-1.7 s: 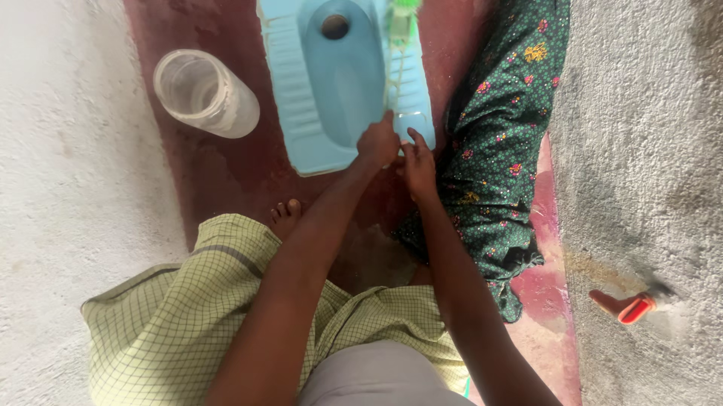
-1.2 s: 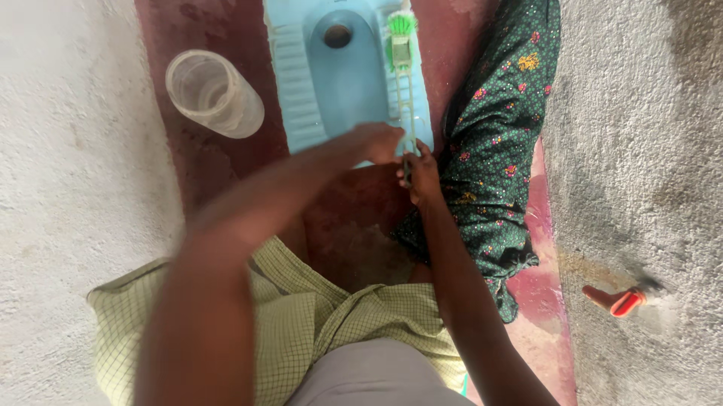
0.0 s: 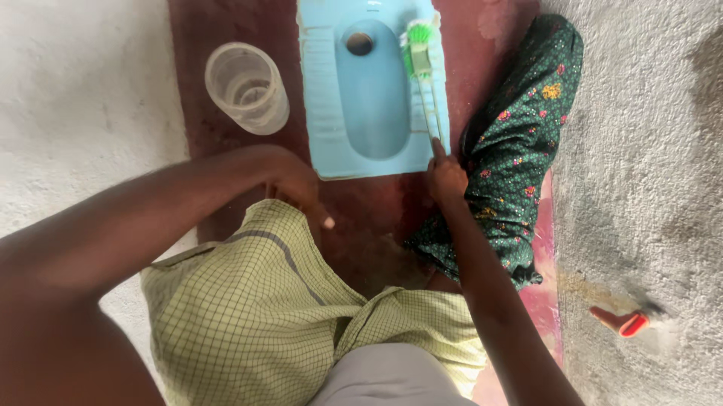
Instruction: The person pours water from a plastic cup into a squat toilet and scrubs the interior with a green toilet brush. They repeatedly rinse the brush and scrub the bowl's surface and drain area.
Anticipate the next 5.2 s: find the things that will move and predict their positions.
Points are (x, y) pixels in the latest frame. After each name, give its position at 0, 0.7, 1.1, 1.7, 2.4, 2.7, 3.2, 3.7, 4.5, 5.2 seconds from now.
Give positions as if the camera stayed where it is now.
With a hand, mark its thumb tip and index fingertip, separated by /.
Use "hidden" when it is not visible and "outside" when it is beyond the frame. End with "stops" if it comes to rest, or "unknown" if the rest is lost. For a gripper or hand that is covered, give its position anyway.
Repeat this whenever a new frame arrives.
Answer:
green toilet brush: (426, 88) (439, 98) (435, 88) (434, 74) (383, 63) (340, 98) (344, 79) (336, 63) (393, 70) (386, 51)
left hand: (330, 224)/(294, 220) (453, 174)/(469, 171) (342, 187)/(335, 173) (346, 153)/(357, 127) (337, 141)/(351, 117) (326, 140)/(325, 138) (329, 137)/(328, 137) (327, 143)/(325, 146) stops
right hand: (433, 161)/(436, 139) (435, 170)/(442, 149) (433, 161)/(441, 141) (434, 142)/(440, 122) (396, 134)/(399, 112) (364, 176)/(360, 153) (367, 148)/(362, 130) (360, 131)/(356, 113) (402, 127)/(406, 113) (404, 105)/(406, 85)

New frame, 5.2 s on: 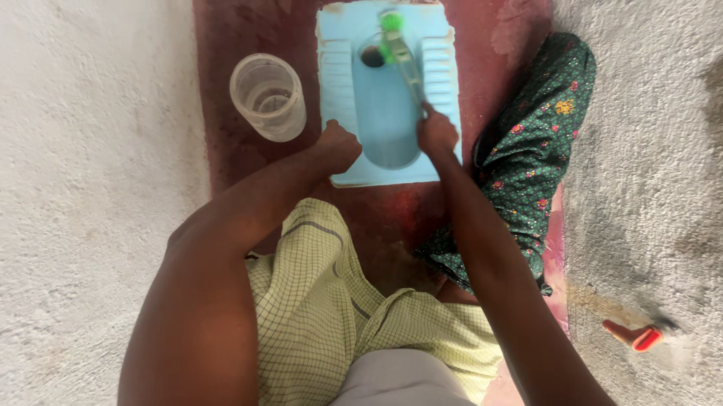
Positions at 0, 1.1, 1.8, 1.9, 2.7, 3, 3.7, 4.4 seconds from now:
green toilet brush: (407, 68) (351, 82) (389, 131) (399, 134) (404, 93) (408, 95) (410, 77) (410, 92)
right hand: (422, 120)/(425, 101) (376, 151)/(374, 132) (402, 201)/(405, 180) (409, 195)/(413, 176) (418, 139)/(416, 128) (418, 137)/(422, 126) (423, 113)/(425, 108) (424, 128)/(422, 131)

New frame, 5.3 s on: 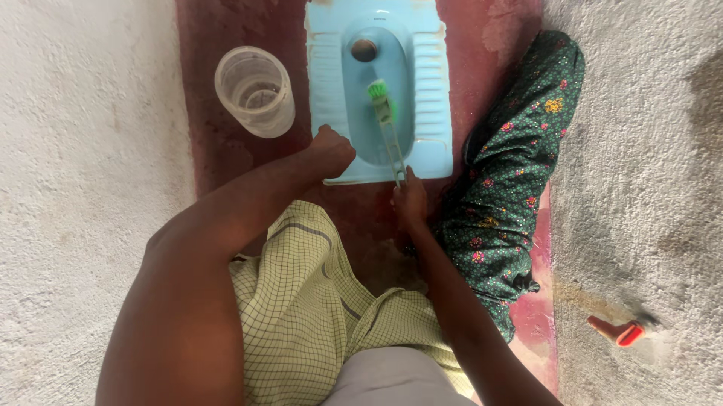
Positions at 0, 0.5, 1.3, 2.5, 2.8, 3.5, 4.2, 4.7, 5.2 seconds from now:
green toilet brush: (387, 130) (393, 89) (400, 87) (431, 64) (399, 56) (428, 57) (368, 114) (377, 83) (372, 119)
right hand: (399, 189)/(409, 168) (403, 135)/(407, 122) (409, 137)/(414, 124) (444, 127)/(450, 113) (401, 110)/(413, 95) (422, 116)/(433, 105) (376, 183)/(383, 171) (392, 130)/(392, 127) (400, 168)/(399, 177)

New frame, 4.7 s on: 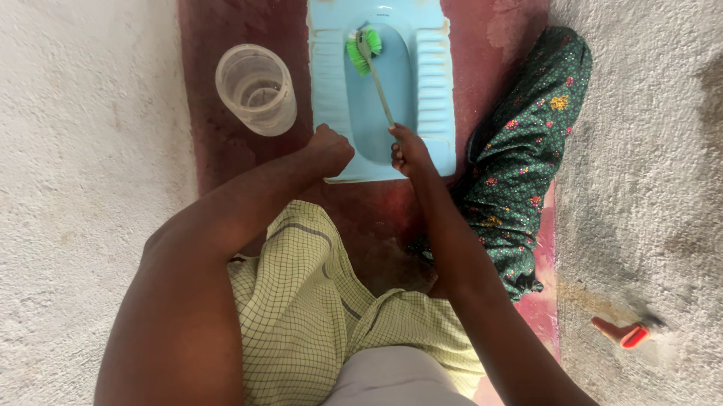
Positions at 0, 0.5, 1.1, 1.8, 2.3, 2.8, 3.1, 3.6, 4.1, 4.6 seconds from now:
green toilet brush: (376, 82) (372, 119) (367, 96) (443, 111) (449, 70) (455, 155) (449, 99) (410, 72) (418, 52) (445, 55)
right hand: (391, 130)/(392, 126) (399, 168)/(398, 177) (384, 150)/(380, 150) (448, 184)/(454, 166) (459, 130)/(457, 119) (471, 219)/(473, 201) (459, 165)/(461, 142) (448, 114)/(446, 108) (449, 88)/(453, 85) (488, 93)/(481, 84)

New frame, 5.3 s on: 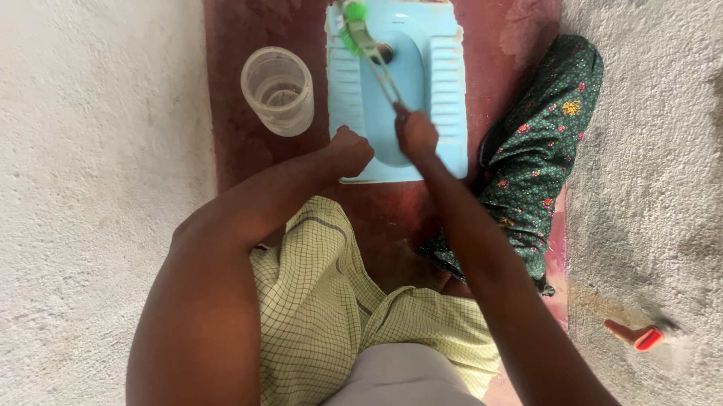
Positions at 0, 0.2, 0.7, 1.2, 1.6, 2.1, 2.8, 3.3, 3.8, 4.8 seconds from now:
green toilet brush: (375, 59) (358, 98) (359, 54) (368, 135) (367, 87) (361, 113) (373, 49) (441, 47) (376, 43) (464, 122)
left hand: (355, 165)/(353, 166) (356, 161)/(355, 163) (354, 163)/(353, 166) (353, 162)/(354, 164) (359, 156)/(363, 153) (356, 154)/(362, 149) (352, 157)/(355, 151) stops
right hand: (397, 117)/(397, 107) (386, 162)/(381, 149) (387, 106)/(378, 98) (388, 204)/(389, 189) (388, 152)/(382, 139) (384, 187)/(379, 167) (397, 116)/(392, 102) (432, 110)/(437, 90) (404, 100)/(396, 88) (472, 192)/(476, 170)

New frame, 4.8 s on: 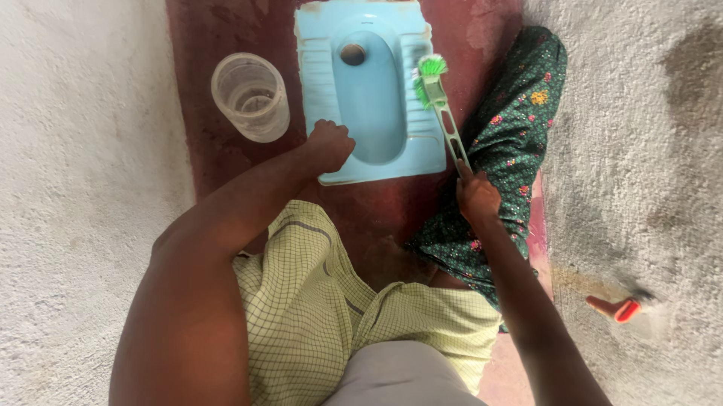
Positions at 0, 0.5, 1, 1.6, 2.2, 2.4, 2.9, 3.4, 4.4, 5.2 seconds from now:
green toilet brush: (443, 113) (427, 100) (399, 100) (387, 92) (361, 79) (383, 67) (370, 78) (390, 79) (385, 57) (382, 41)
right hand: (457, 180)/(459, 159) (449, 165)/(449, 145) (424, 142)/(422, 136) (414, 132)/(406, 122) (376, 112)/(374, 106) (396, 92)/(395, 95) (388, 119)/(388, 104) (404, 129)/(409, 117) (411, 111)/(408, 96) (395, 104)/(396, 87)

